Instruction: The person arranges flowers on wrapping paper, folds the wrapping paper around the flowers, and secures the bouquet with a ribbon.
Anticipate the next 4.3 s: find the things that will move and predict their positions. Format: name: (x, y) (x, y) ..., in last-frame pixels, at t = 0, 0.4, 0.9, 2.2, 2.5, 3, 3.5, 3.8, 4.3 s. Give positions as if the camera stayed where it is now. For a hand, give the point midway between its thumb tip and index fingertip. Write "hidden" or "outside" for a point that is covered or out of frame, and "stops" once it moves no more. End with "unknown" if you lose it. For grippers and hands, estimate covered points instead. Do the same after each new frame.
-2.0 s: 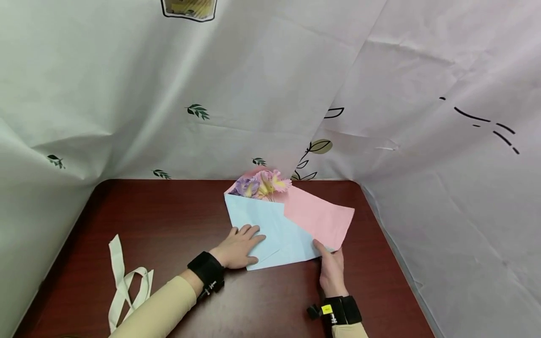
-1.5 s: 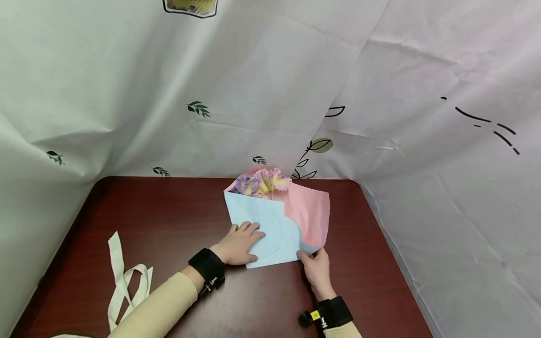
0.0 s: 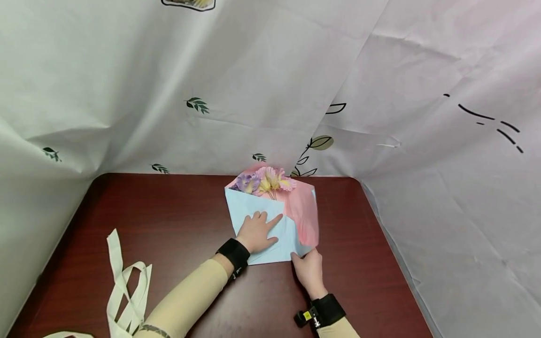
flower bouquet in blue and pink wrapping paper: (269, 216) (269, 216) (267, 215) (260, 217) stops
left hand: (281, 229) (284, 228) (287, 228) (258, 253) (254, 249) (246, 223) (264, 251) (260, 258) (261, 265)
right hand: (298, 250) (296, 240) (298, 244) (282, 249) (278, 252) (276, 254) (278, 252) (274, 253) (266, 213)

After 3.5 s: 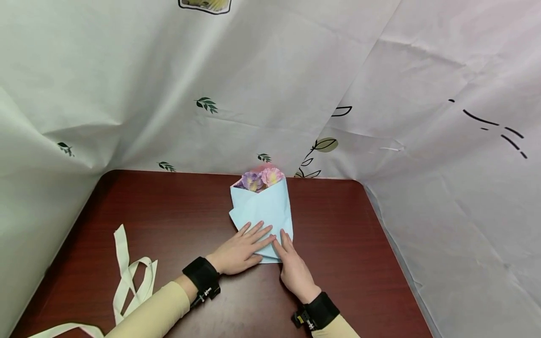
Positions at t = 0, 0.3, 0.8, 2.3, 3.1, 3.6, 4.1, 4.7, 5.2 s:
left hand: (268, 250) (265, 256) (266, 264) unknown
right hand: (282, 252) (278, 252) (271, 212) (282, 193) (278, 198) (281, 204) (282, 237) (283, 204) (282, 190)

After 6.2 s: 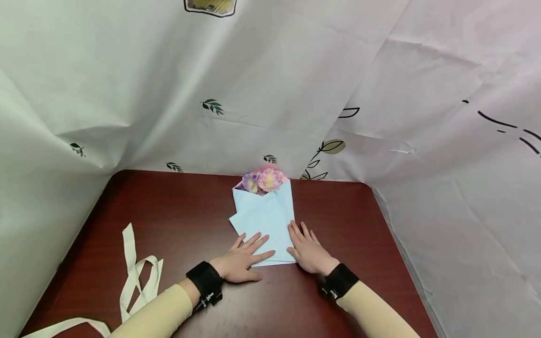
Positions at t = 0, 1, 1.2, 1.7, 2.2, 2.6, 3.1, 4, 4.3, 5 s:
flower bouquet in blue and pink wrapping paper: (265, 217) (264, 217) (265, 217) (265, 218) (266, 217) (267, 219) (265, 222) (353, 219) (358, 227) (361, 226)
right hand: (289, 240) (296, 240) (298, 238) (300, 242) (296, 241) (286, 232) (278, 235) (365, 241) (376, 246) (372, 234)

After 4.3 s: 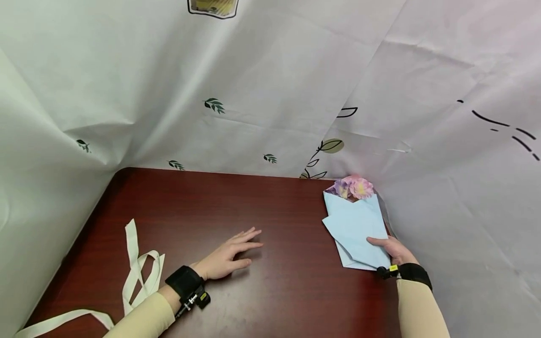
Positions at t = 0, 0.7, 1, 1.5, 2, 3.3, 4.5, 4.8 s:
cream ribbon: (137, 272) (137, 272) (137, 272) (137, 272) (146, 282) (156, 279) (178, 247) (193, 248)
left hand: (257, 256) (254, 256) (251, 253) (237, 240) (160, 233) (180, 233) (196, 242) (217, 239)
right hand: (374, 243) (370, 231) (366, 234) (371, 228) (358, 224) (295, 231) (303, 219) (273, 224)

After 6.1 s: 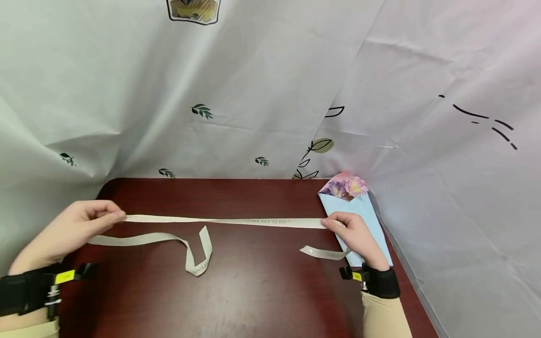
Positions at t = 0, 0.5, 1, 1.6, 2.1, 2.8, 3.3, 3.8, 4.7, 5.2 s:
flower bouquet in blue and pink wrapping paper: (354, 219) (354, 219) (354, 219) (354, 219) (354, 219) (353, 221) (355, 223) (353, 227) (335, 209) (299, 213)
cream ribbon: (199, 220) (193, 234) (200, 245) (207, 229) stops
left hand: (118, 221) (109, 236) (130, 251) (131, 245) (132, 227) (133, 226) (135, 227) (139, 227) (203, 219) (273, 227)
right hand: (327, 226) (323, 226) (324, 238) (322, 235) unknown

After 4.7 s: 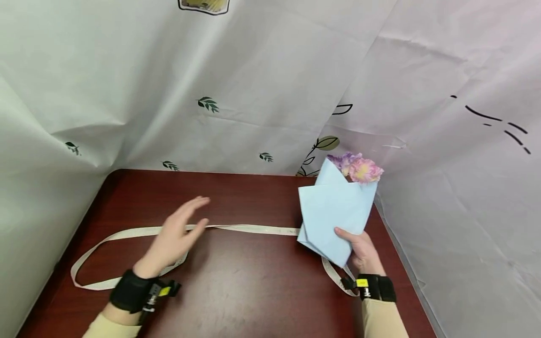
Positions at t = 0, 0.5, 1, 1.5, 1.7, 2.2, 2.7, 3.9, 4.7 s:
flower bouquet in blue and pink wrapping paper: (340, 208) (304, 211) (297, 209) (288, 211) (279, 216) (268, 219) (257, 226) (253, 232) (255, 231)
cream ribbon: (212, 226) (212, 226) (212, 226) (212, 226) (212, 226) (212, 226) (212, 226) (212, 226) (191, 243)
left hand: (207, 213) (277, 224) (267, 206) (262, 214) (256, 219) (244, 228) (233, 235) (226, 240) (226, 251)
right hand: (341, 229) (298, 232) (291, 230) (288, 231) (287, 232) (276, 233) (267, 236) (265, 240) (281, 239)

